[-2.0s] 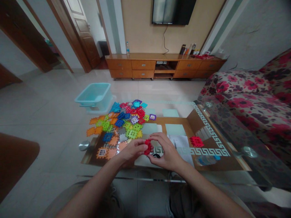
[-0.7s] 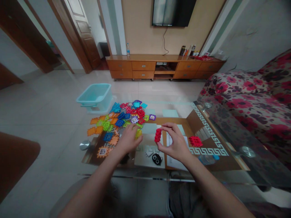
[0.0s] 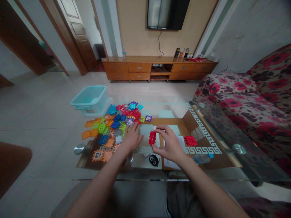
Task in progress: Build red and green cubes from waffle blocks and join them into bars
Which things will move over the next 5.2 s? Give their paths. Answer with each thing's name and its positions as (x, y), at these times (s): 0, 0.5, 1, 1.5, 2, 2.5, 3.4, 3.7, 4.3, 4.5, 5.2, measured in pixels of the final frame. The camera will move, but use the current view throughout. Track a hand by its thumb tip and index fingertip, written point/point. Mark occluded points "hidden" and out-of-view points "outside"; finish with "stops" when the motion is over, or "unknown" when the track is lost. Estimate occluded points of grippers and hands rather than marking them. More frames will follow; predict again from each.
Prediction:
red waffle block cube: (152, 138) (153, 136) (154, 136) (157, 135) (150, 144) (149, 144) (149, 147) (148, 148) stops
red waffle block piece: hidden (139, 130) (142, 140) (144, 140) (147, 143) (146, 144) (147, 146) (146, 148) stops
left hand: (143, 135)/(141, 126) (145, 132)/(138, 129) (142, 134)/(145, 129) (144, 143)/(147, 132) (148, 151)/(150, 137) (148, 151)/(148, 137) (148, 153)/(150, 142) (147, 149)/(151, 148) (148, 153)/(151, 151) stops
right hand: (154, 144)/(153, 131) (155, 142)/(155, 131) (154, 140)/(152, 134) (157, 142)/(155, 132) (152, 151)/(149, 137) (150, 153)/(147, 136) (152, 153)/(147, 140) (151, 154)/(146, 141) stops

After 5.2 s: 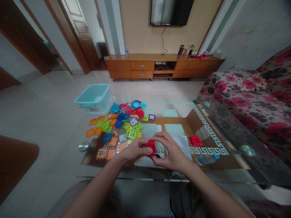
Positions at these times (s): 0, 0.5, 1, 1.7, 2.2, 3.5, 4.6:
red waffle block cube: (152, 148) (155, 145) (160, 140) (158, 141) (158, 139) (160, 137) (157, 143)
red waffle block piece: hidden hidden hidden (133, 113) (139, 112) (146, 137) (154, 140)
left hand: (153, 153)/(155, 152) (150, 140)/(154, 142) (142, 121)/(138, 115) (142, 122)/(139, 116) (139, 115)/(138, 113) (145, 132)/(152, 128) (157, 144)/(155, 134)
right hand: (155, 155)/(150, 141) (158, 152)/(154, 137) (162, 145)/(160, 133) (160, 147)/(157, 134) (161, 144)/(159, 133) (161, 144)/(160, 131) (159, 149)/(155, 134)

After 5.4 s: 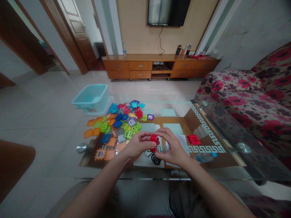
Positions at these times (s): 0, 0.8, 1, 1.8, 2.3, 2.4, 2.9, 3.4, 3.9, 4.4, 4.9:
red waffle block cube: (155, 143) (154, 143) (154, 141) (156, 143) (155, 144) (155, 143) (156, 144) (180, 136) (209, 139) (203, 140) (204, 141)
left hand: (157, 145)/(156, 136) (158, 146)/(157, 139) (156, 143)/(156, 137) (157, 143)/(159, 139) (157, 143)/(158, 139) (157, 143)/(159, 139) (157, 144)/(160, 139) (159, 150)/(157, 140) (161, 154)/(158, 143) stops
right hand: (156, 149)/(152, 134) (156, 149)/(152, 134) (155, 149)/(152, 132) (158, 149)/(154, 135) (157, 149)/(154, 136) (157, 149)/(154, 136) (158, 150)/(154, 138) (182, 143)/(178, 132) (209, 144)/(204, 137) (206, 143)/(200, 138) (206, 144)/(200, 139)

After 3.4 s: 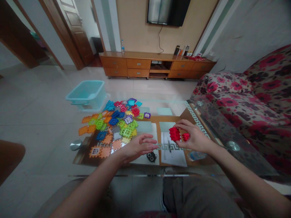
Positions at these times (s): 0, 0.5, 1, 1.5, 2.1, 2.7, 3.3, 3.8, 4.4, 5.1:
red waffle block cube: (175, 134) (202, 138) (197, 138) stops
left hand: (154, 147)/(153, 138) (156, 151)/(153, 140) (155, 151)/(153, 141) (155, 150)/(153, 141) (153, 146)/(152, 141) (153, 145)/(152, 141) (153, 145)/(152, 142) (153, 144)/(152, 142) (153, 143)/(151, 141) (141, 143)/(140, 139)
right hand: (177, 140)/(173, 130) (202, 142)/(198, 135) (200, 142)/(194, 136) (199, 142)/(194, 137) (201, 143)/(195, 138) (201, 143)/(194, 137) (201, 143)/(194, 136) (201, 143)/(194, 136) (198, 142)/(193, 132) (144, 125)/(143, 119)

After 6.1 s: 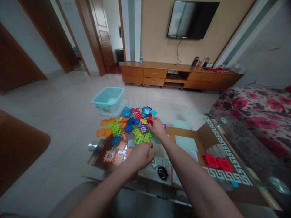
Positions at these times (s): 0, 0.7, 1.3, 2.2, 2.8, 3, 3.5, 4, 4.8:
red waffle piece with white window: (150, 122) (162, 140) (165, 142) (171, 141) (171, 141) (172, 141) (171, 142) stops
purple waffle piece with white window: (144, 129) (144, 129) (144, 129) (153, 141) (156, 145) stops
left hand: (155, 153)/(154, 149) (164, 149)/(161, 146) (167, 145)/(165, 139) (150, 141)/(150, 132) (132, 136)/(124, 122) (127, 135)/(122, 123) (136, 127)/(135, 122) (157, 133)/(156, 128) (156, 128)/(157, 125)
right hand: (150, 123)/(149, 122) (162, 145)/(165, 139) (168, 144)/(167, 140) (175, 141)/(174, 138) (175, 141)/(174, 138) (175, 141)/(174, 138) (174, 142)/(173, 139) stops

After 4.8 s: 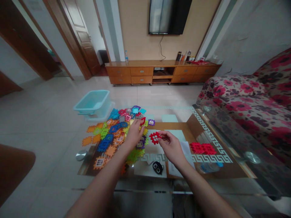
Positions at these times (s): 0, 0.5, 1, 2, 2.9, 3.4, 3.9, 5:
red waffle piece with white window: (155, 138) (157, 138) (155, 140) (151, 147) (151, 149) (151, 151) (152, 146) (151, 152)
red waffle block piece: (143, 122) (149, 138) (148, 139) (149, 146) (149, 149) (149, 150) (150, 146) (149, 151)
left hand: (144, 126)/(145, 123) (146, 138)/(145, 136) (145, 141)/(143, 141) (149, 154)/(151, 137) (151, 155)/(154, 142) (152, 156)/(155, 143) (151, 155)/(152, 141) (146, 159)/(151, 145)
right hand: (158, 138)/(157, 134) (159, 139)/(160, 136) (156, 140)/(157, 137) (150, 147)/(148, 144) (150, 150)/(147, 146) (150, 151)/(147, 148) (153, 154)/(149, 142) (154, 159)/(150, 138)

